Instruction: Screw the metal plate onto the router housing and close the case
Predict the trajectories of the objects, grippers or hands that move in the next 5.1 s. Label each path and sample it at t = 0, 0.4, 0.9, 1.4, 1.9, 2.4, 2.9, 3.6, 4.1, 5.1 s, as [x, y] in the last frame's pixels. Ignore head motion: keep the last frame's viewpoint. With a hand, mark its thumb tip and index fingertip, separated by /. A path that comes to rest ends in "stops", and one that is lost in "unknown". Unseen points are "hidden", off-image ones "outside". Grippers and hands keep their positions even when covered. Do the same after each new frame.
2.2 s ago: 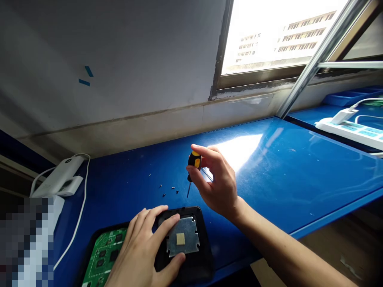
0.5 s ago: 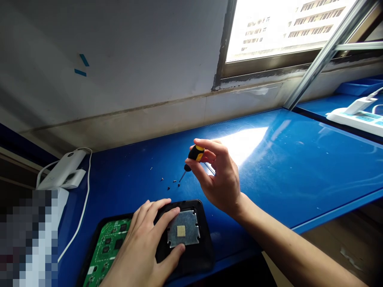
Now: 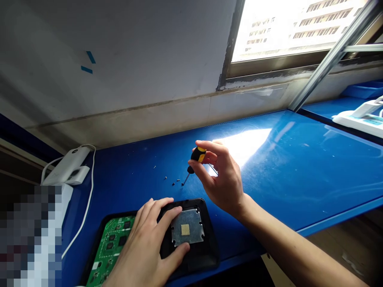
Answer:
black and yellow screwdriver: [195, 160] [197, 161] [203, 159] [198, 162] [199, 162] [234, 177] [249, 195] [221, 184] [190, 182] [196, 190]
small black screw: [183, 184] [183, 189] [199, 209] [197, 210] [198, 210] [196, 210] [199, 210] [197, 210] [186, 217] [175, 223]
left hand: [176, 237]/[181, 211] [176, 235]/[181, 210] [176, 236]/[179, 211] [177, 234]/[179, 209] [181, 235]/[195, 209] [190, 234]/[196, 211] [191, 234]/[197, 210] [191, 236]/[196, 210] [189, 236]/[192, 209] [187, 256]/[183, 213]
right hand: [191, 161]/[195, 145] [193, 160]/[196, 144] [198, 152]/[199, 135] [193, 154]/[193, 140] [193, 154]/[194, 140] [230, 174]/[243, 156] [246, 194]/[272, 180] [218, 188]/[228, 167] [187, 186]/[178, 166] [198, 188]/[181, 166]

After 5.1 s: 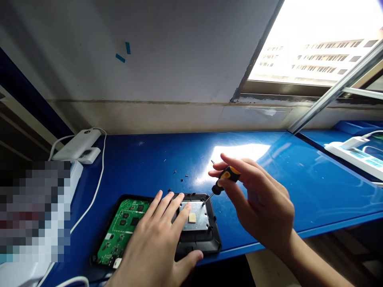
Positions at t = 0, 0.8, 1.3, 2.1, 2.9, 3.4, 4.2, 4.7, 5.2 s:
right hand: [221, 180]/[219, 157] [239, 177]/[228, 151] [232, 180]/[219, 155] [209, 186]/[213, 169] [232, 181]/[221, 158] [234, 184]/[220, 160] [217, 184]/[225, 167] [223, 183]/[224, 166] [228, 187]/[222, 161]

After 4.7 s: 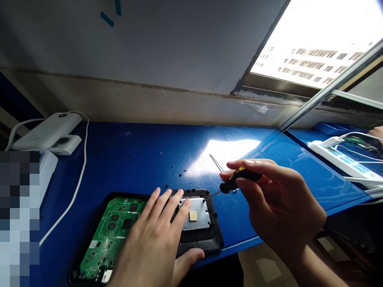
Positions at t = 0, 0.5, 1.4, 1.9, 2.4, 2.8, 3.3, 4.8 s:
black and yellow screwdriver: [236, 179] [235, 178] [237, 179] [235, 180] [232, 179] [230, 179] [235, 164] [266, 199]
small black screw: [180, 175] [180, 175] [180, 175] [180, 175] [180, 175] [180, 175] [180, 175] [210, 220]
left hand: [194, 241]/[189, 200] [193, 244]/[190, 202] [193, 242]/[189, 200] [192, 241]/[190, 201] [194, 242]/[190, 202] [192, 241]/[190, 201] [191, 243]/[191, 201] [207, 233]/[204, 214]
right hand: [234, 181]/[246, 162] [241, 185]/[242, 157] [236, 180]/[243, 162] [243, 182]/[248, 160] [236, 183]/[242, 162] [230, 180]/[234, 160] [229, 168]/[248, 153] [275, 193]/[274, 184]

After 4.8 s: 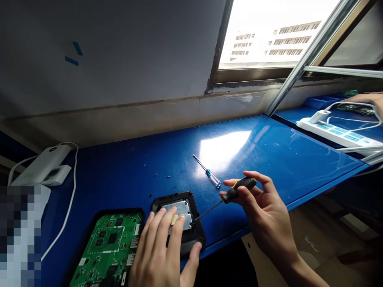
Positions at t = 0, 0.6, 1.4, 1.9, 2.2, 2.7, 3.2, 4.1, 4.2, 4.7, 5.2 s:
black and yellow screwdriver: [236, 191] [235, 192] [236, 196] [237, 199] [237, 199] [242, 200] [237, 197] [181, 218] [186, 219] [197, 206] [200, 202]
small black screw: [194, 221] [190, 222] [192, 225] [191, 225] [192, 224] [192, 224] [192, 224] [188, 227] [187, 227] [183, 229] [187, 224]
left hand: [188, 234]/[184, 216] [188, 233]/[191, 231] [188, 234]/[195, 228] [188, 234]/[192, 229] [187, 233]/[192, 221] [186, 235]/[192, 225] [188, 235]/[192, 225] [194, 239]/[186, 223] [195, 239]/[184, 221] [183, 243]/[180, 211] [187, 238]/[179, 208]
right hand: [240, 183]/[244, 174] [241, 187]/[245, 178] [241, 191]/[246, 181] [243, 196]/[249, 185] [242, 195]/[249, 184] [249, 199]/[256, 188] [243, 195]/[249, 184] [186, 225]/[158, 209] [186, 229]/[166, 211] [207, 202]/[184, 184] [210, 201]/[185, 179]

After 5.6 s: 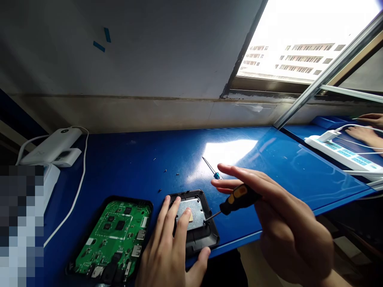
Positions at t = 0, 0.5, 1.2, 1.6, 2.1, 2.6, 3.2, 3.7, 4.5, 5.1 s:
black and yellow screwdriver: [236, 199] [233, 203] [228, 200] [232, 198] [237, 201] [233, 201] [235, 205] [240, 209] [236, 202] [237, 203]
left hand: [193, 238]/[189, 210] [194, 238]/[190, 211] [194, 238]/[191, 216] [195, 239]/[191, 218] [195, 239]/[192, 220] [194, 238]/[191, 218] stops
right hand: [250, 196]/[230, 171] [247, 211]/[230, 179] [233, 203]/[226, 171] [243, 198]/[231, 173] [245, 202]/[236, 176] [232, 204]/[232, 176] [239, 207]/[229, 183] [239, 216]/[230, 188] [243, 203]/[239, 176] [236, 204]/[241, 175]

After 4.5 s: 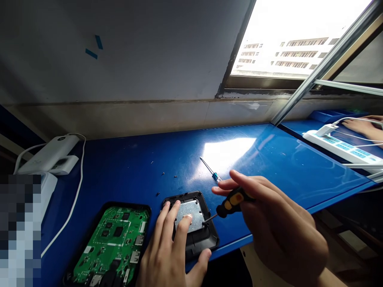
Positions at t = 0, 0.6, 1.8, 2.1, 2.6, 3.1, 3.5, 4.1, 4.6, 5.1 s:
black and yellow screwdriver: [232, 203] [232, 203] [231, 206] [229, 201] [228, 202] [221, 217] [154, 184] [184, 177] [221, 194] [221, 195]
small black screw: [157, 195] [157, 195] [157, 195] [157, 195] [157, 195] [157, 195] [135, 206] [152, 202] [175, 220] [176, 218]
left hand: [194, 239]/[191, 218] [195, 239]/[191, 219] [196, 240]/[190, 216] [197, 239]/[190, 216] [197, 238]/[190, 215] [200, 235]/[191, 214] [198, 236]/[189, 218] [191, 239]/[177, 221] [200, 244]/[178, 218] [197, 242]/[183, 222]
right hand: [239, 203]/[233, 176] [232, 204]/[233, 176] [227, 211]/[232, 192] [237, 202]/[224, 183] [227, 202]/[222, 186] [222, 216]/[211, 196] [156, 186]/[137, 167] [183, 180]/[178, 160] [221, 194]/[228, 175] [221, 196]/[229, 179]

